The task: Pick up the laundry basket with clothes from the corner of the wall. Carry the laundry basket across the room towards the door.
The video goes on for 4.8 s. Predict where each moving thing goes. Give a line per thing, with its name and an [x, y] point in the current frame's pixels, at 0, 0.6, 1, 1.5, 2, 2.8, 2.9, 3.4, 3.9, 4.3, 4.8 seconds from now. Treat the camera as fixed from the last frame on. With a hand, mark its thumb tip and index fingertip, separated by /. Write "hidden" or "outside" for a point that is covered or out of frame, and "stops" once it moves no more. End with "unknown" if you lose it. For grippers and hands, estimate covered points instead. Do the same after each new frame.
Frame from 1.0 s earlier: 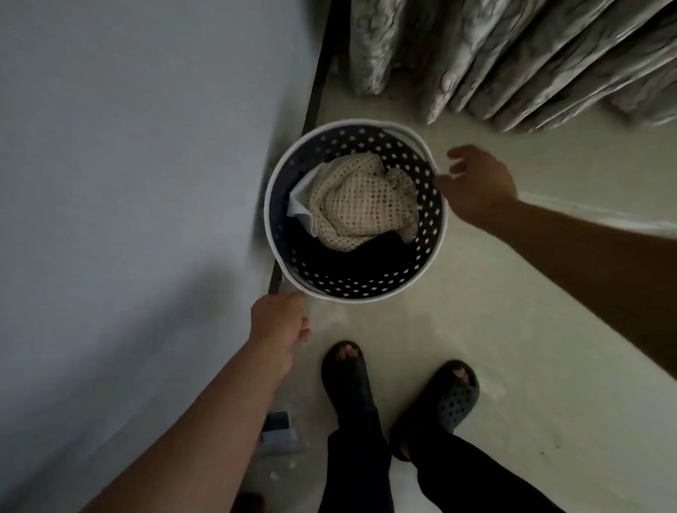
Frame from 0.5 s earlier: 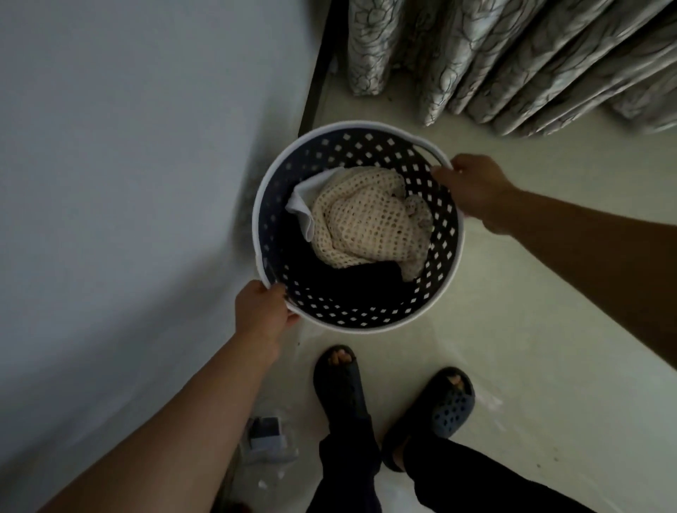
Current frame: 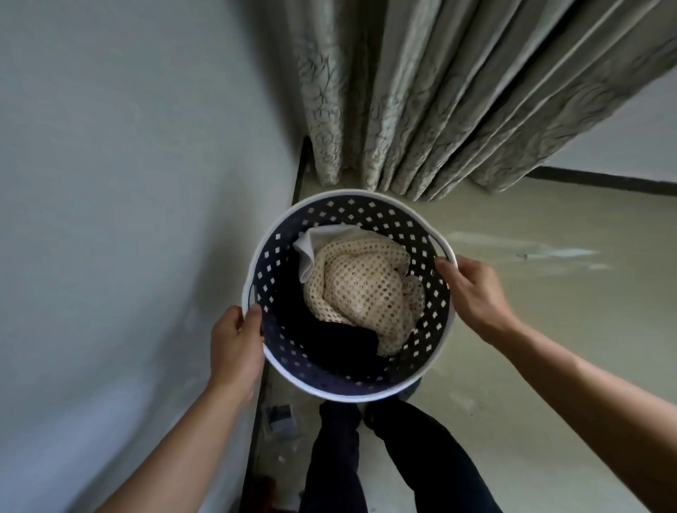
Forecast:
round perforated laundry basket with clothes: [350, 295] outside hidden hidden hidden hidden hidden hidden hidden hidden hidden
left hand: [258, 303]/[256, 325] [304, 288]/[236, 414] unknown
right hand: [438, 257]/[432, 281] outside unknown

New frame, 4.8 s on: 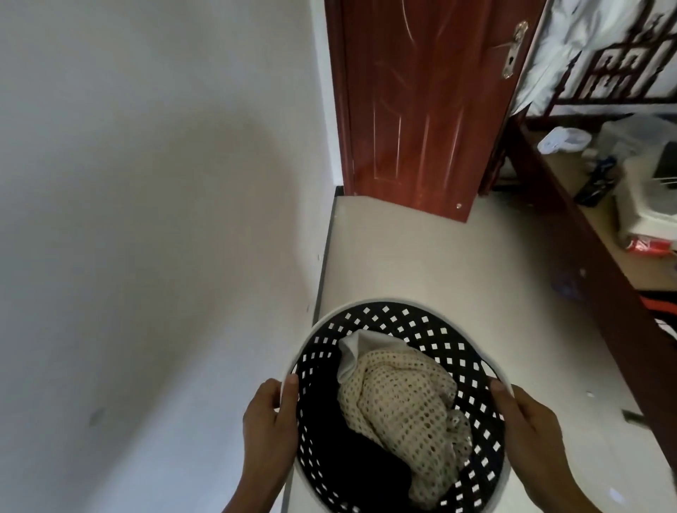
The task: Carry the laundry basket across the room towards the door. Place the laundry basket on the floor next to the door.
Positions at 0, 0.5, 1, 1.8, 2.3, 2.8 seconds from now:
round perforated laundry basket with clothes: [398, 419] [392, 228] [384, 139] [369, 112] [357, 156] [354, 197]
left hand: [290, 374]/[286, 412] [324, 211]/[321, 226] [337, 124]/[335, 131] [337, 115]/[339, 123] [337, 161]/[338, 167] [341, 207]/[340, 208]
right hand: [494, 382]/[478, 391] [451, 207]/[441, 218] [431, 130]/[426, 142] [392, 95]/[398, 113] [375, 147]/[379, 152] [369, 192]/[370, 193]

